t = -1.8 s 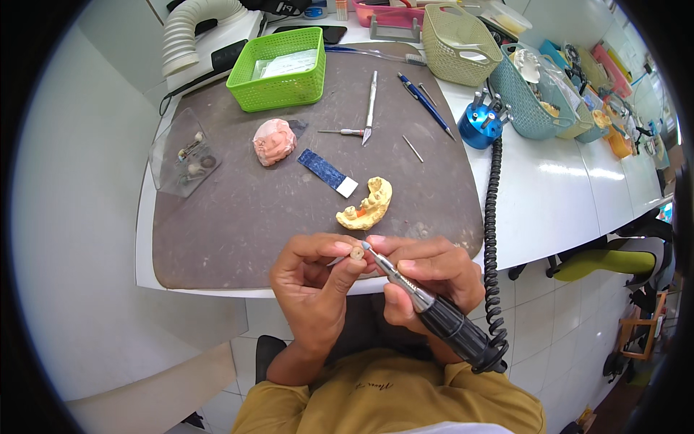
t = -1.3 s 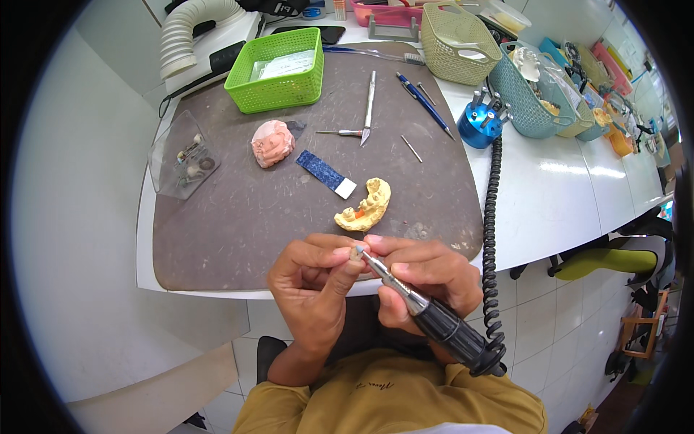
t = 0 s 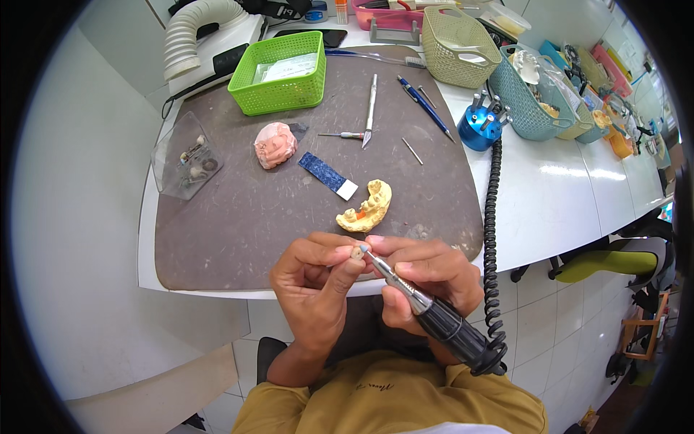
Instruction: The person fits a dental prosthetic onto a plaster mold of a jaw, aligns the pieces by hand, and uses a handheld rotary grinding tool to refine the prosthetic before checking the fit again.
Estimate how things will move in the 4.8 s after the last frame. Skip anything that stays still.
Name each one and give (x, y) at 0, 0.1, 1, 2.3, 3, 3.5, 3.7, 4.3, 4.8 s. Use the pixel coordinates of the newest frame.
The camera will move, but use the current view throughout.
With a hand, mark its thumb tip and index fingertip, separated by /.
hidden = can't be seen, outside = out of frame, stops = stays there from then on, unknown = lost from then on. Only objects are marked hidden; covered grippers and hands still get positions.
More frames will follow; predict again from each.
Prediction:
left hand: (355, 260)/(340, 256) (355, 260)/(339, 256) (357, 266)/(339, 264) (353, 267)/(336, 261) (361, 269)/(337, 256) (360, 270)/(340, 263) (360, 269)/(340, 264) (359, 268)/(342, 261) (350, 254)/(348, 237)
right hand: (370, 288)/(396, 265) (370, 288)/(397, 267) (360, 294)/(391, 276) (370, 300)/(395, 276) (379, 302)/(402, 273) (378, 303)/(400, 273) (380, 301)/(402, 275) (384, 302)/(405, 274) (395, 282)/(413, 258)

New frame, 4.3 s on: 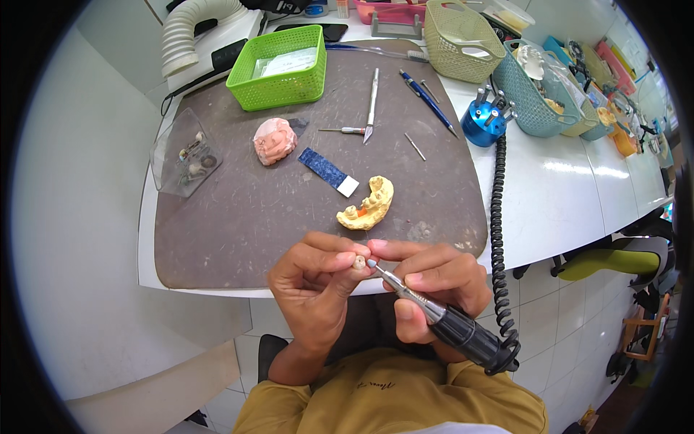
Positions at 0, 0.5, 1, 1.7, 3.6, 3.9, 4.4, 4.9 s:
black and silver rotary grinding tool: (451, 322) (451, 311) (486, 177) (411, 132) (405, 124) stops
small tooth-colored dental crown: (359, 263) (358, 248) (331, 246) (295, 211) (360, 198) (359, 206) stops
yellow plaster jaw mold: (369, 208) (369, 208) (369, 208) (369, 208) (345, 207) (349, 216) (353, 219) (353, 220)
left hand: (359, 267)/(342, 260) (351, 253)/(349, 235) (325, 255)/(323, 243) (295, 214)/(287, 196) (346, 222)/(326, 180) (349, 229)/(333, 185) stops
right hand: (385, 302)/(406, 274) (397, 282)/(414, 257) (465, 209)/(468, 198) (416, 153)/(415, 107) (370, 202)/(363, 189) (367, 211)/(365, 201) (364, 208)/(360, 202) (362, 203)/(362, 204)

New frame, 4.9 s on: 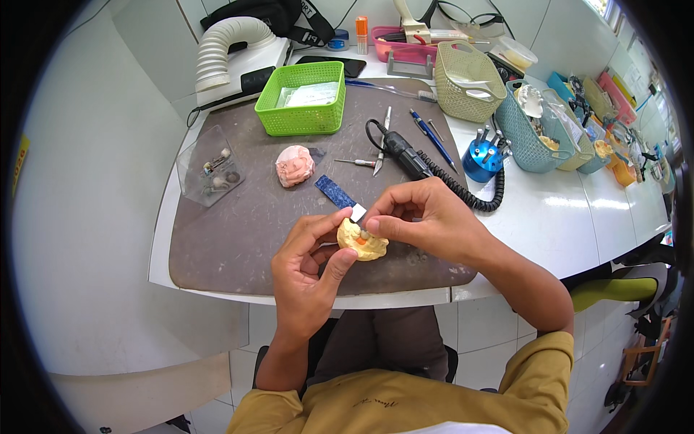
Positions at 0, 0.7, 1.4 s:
small tooth-colored dental crown: (365, 232) (289, 216) hidden
yellow plaster jaw mold: (361, 241) (285, 221) (314, 185)
pink plaster jaw mold: (294, 166) (294, 166) (380, 138)
left hand: (358, 248)/(347, 209) (261, 226)/(265, 195) (315, 192)/(303, 155)
right hand: (369, 227)/(369, 228) (329, 176)/(305, 162) (380, 133)/(358, 108)

